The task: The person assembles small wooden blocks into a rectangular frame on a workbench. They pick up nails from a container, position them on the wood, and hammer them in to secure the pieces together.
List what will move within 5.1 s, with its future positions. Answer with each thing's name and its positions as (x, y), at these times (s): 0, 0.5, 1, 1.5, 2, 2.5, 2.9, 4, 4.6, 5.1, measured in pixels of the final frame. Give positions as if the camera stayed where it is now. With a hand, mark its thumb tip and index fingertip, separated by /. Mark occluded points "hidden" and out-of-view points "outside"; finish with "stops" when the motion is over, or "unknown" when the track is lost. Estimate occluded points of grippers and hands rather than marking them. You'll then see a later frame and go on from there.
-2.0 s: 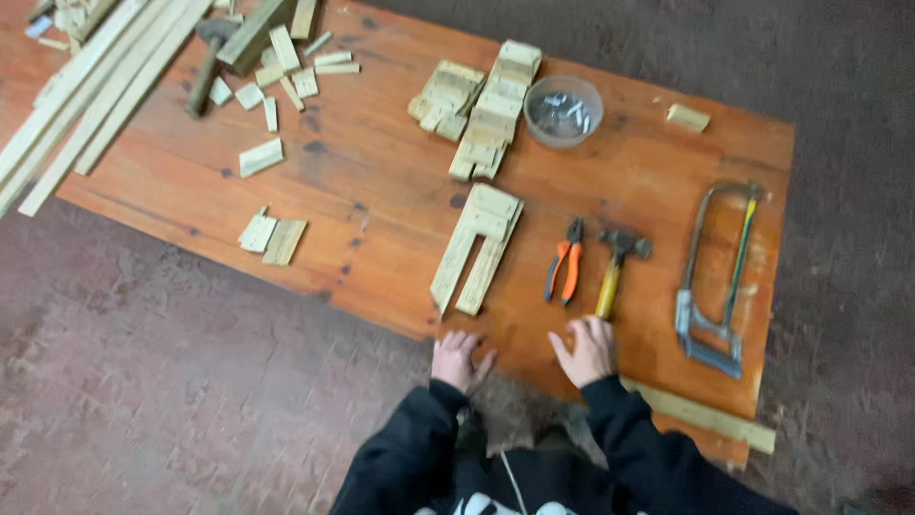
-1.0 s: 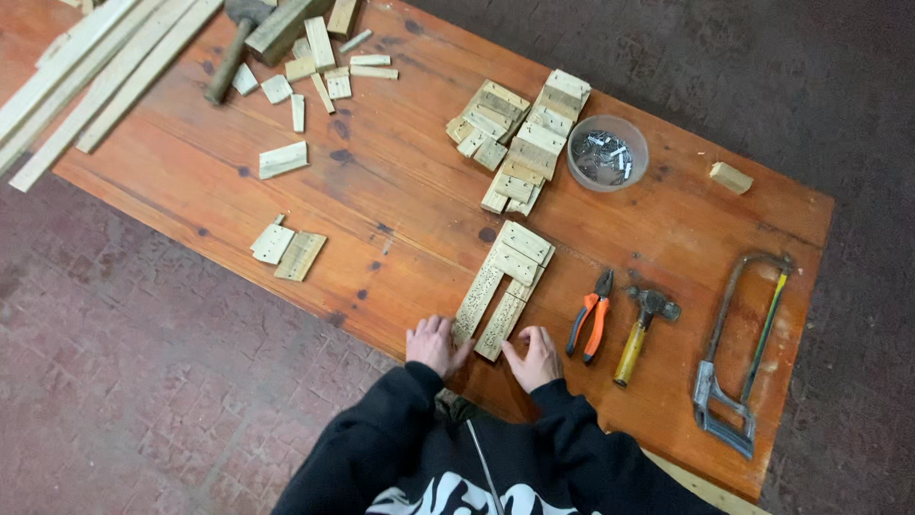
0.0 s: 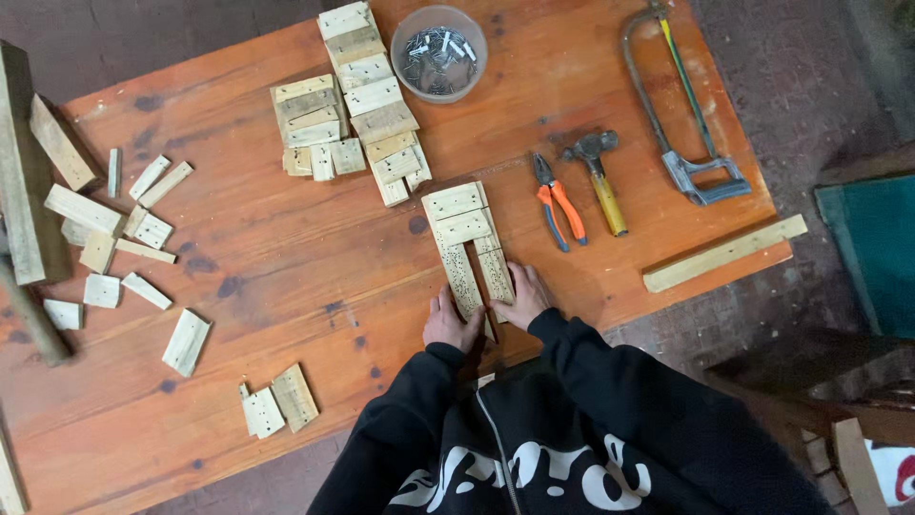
small brownish wooden slat: (295, 398) (295, 398) (295, 398) (292, 413) (296, 398) (319, 381) (350, 355) (458, 277) (474, 267) (472, 258)
left hand: (484, 310)/(447, 284) (463, 306)/(437, 289) (374, 407)/(361, 410) (283, 464)/(275, 462) (277, 444)/(276, 441) (311, 416)/(309, 410) (343, 377)/(344, 369) (468, 294)/(458, 292) (461, 289)/(443, 271) (457, 281)/(443, 265)
right hand: (491, 302)/(507, 261) (493, 292)/(492, 273) (384, 369)/(380, 362) (280, 420)/(268, 407) (289, 386)/(271, 374) (313, 366)/(296, 365) (340, 343)/(329, 333) (491, 291)/(467, 256) (501, 284)/(501, 244) (503, 268)/(496, 238)

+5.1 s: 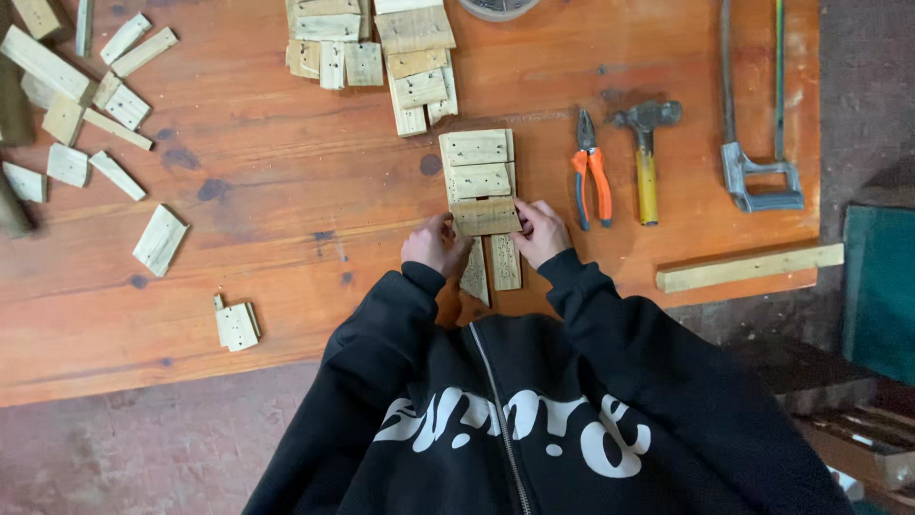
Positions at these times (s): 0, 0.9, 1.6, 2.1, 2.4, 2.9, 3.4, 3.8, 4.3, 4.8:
small metal nail: hidden hidden hidden hidden hidden hidden hidden outside (515, 53) (498, 165)
left hand: (463, 238)/(451, 218) (468, 234)/(454, 196) (469, 192)/(456, 169) (495, 83)/(491, 54) (497, 59)/(477, 8) (508, 31)/outside (501, 38)/outside (503, 33)/outside (502, 60)/(502, 45) (489, 172)/(491, 175)
right hand: (515, 234)/(516, 200) (513, 228)/(515, 194) (511, 209)/(516, 187) (510, 136)/(508, 119) (509, 50)/(506, 30) outside outside outside (525, 58)/(522, 40) (501, 166)/(503, 154)

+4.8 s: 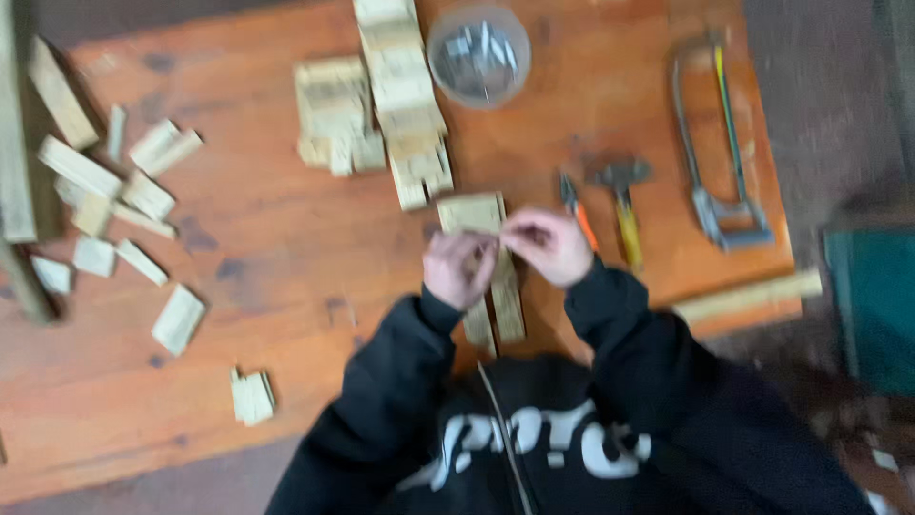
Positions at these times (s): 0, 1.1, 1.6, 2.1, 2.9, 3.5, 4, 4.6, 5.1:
yellow-handled hammer: (625, 209) (625, 209) (625, 209) (625, 209) (625, 209) (625, 209) (612, 214) (622, 217) (573, 294)
small metal nail: (499, 236) (511, 272) (508, 274) (506, 277) hidden hidden hidden hidden hidden
left hand: (493, 243)/(495, 245) (508, 309)/(506, 287) (509, 306)/(507, 285) (510, 306)/(508, 286) (525, 303)/(524, 289) (614, 277)/(618, 238) (620, 270)/(618, 233) (580, 283)/(580, 263) (512, 284)/(507, 275)
right hand: (502, 237)/(503, 226) (514, 269)/(511, 266) (509, 273)/(508, 273) (507, 274)/(508, 278) (534, 278)/(531, 269) (630, 251)/(643, 235) (620, 231)/(634, 221) (623, 231)/(644, 218) (571, 313)/(577, 314)

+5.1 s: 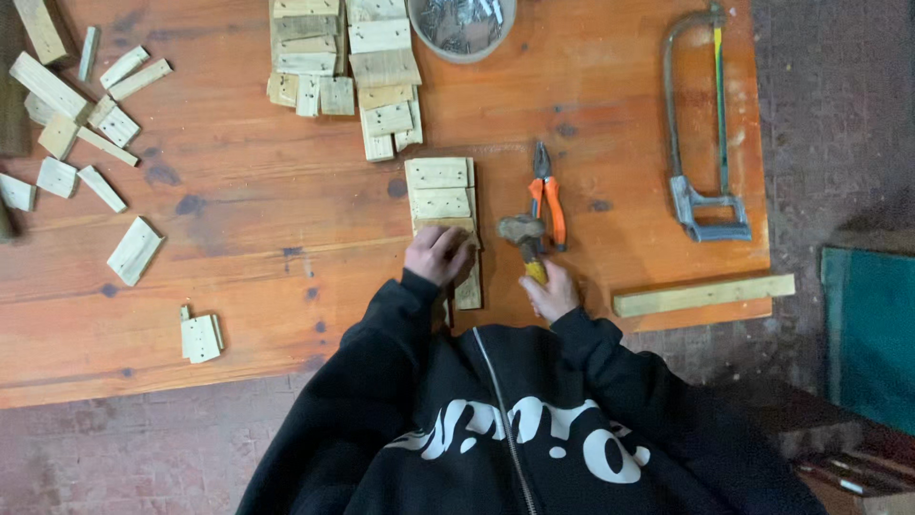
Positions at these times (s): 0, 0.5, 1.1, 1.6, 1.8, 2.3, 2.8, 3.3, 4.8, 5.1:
yellow-handled hammer: (532, 262) (504, 263) (495, 258) (516, 273) (507, 267) (500, 270) (506, 269) (501, 263) stops
right hand: (523, 278)/(529, 280) (500, 281)/(508, 280) (491, 275)/(500, 268) (514, 292)/(522, 289) (504, 285)/(513, 282) (499, 283)/(506, 279) (502, 284)/(510, 280) (500, 277)/(508, 274) (506, 283)/(512, 280) (497, 276)/(507, 277)

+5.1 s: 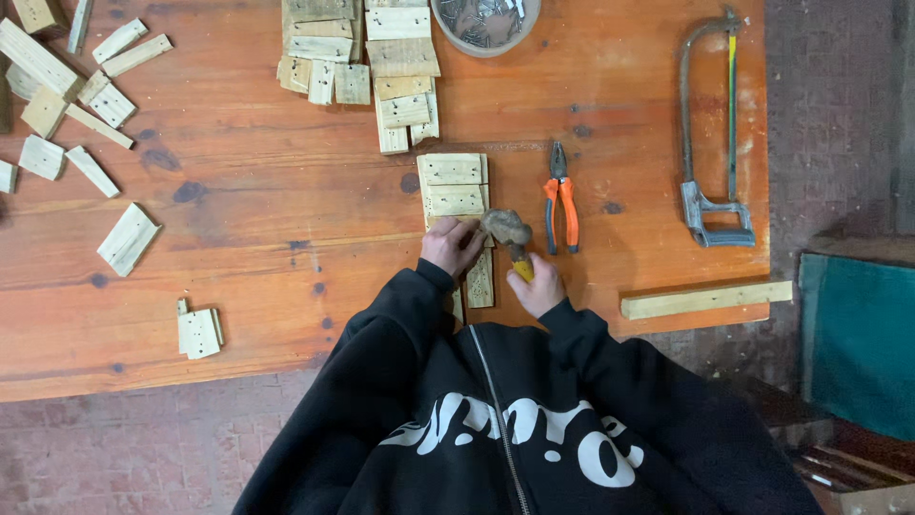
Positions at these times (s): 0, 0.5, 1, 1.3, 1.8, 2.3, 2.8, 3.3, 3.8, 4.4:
yellow-handled hammer: (519, 259) (521, 262) (513, 260) (514, 260) (534, 272) (535, 275) (583, 238) (607, 215) (605, 199) (600, 193)
left hand: (481, 233)/(477, 225) (478, 232)/(478, 231) (478, 233)/(474, 227) (482, 234)/(476, 228) (481, 232)/(477, 235) (485, 235)/(478, 229) (516, 237)/(509, 227) (583, 257)/(576, 248) (589, 254)/(582, 244) (589, 249)/(584, 242)
right hand: (514, 274)/(523, 275) (518, 279)/(525, 280) (511, 274)/(518, 276) (514, 275)/(521, 274) (531, 293)/(542, 291) (530, 293)/(538, 295) (589, 261)/(595, 249) (616, 237)/(633, 214) (614, 212)/(633, 192) (608, 209)/(629, 186)

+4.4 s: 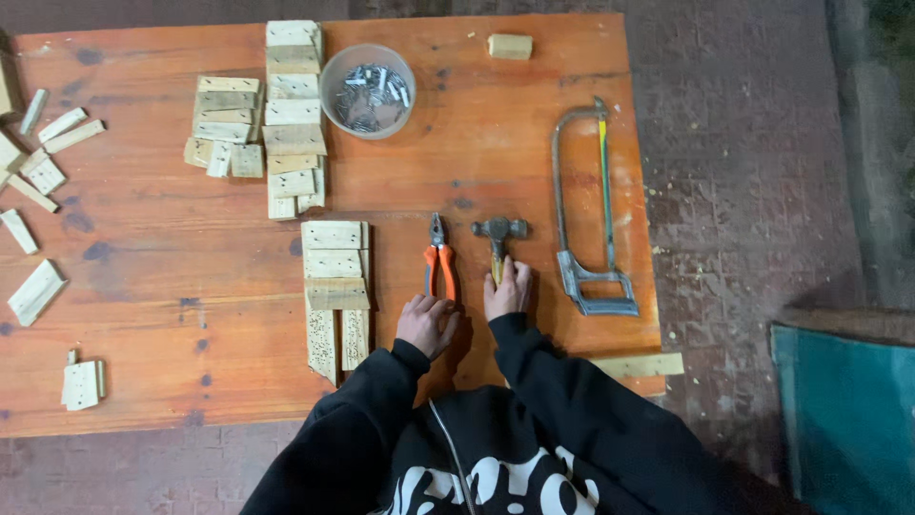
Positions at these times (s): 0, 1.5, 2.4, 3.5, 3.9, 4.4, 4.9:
yellow-handled hammer: (497, 260) hidden (516, 260) stops
small metal nail: hidden hidden (366, 135) (331, 297) (301, 286) (296, 289) (304, 295)
left hand: (455, 314)/(451, 307) (352, 158)/(342, 115) (337, 158)/(333, 129) (311, 313)/(294, 283) (308, 304)/(296, 281) stops
right hand: (489, 276)/(506, 255) (363, 103)/(369, 108) (368, 137)/(367, 130) (334, 299)/(332, 294) (303, 285)/(302, 283) (300, 288)/(298, 289) (308, 293)/(304, 292)

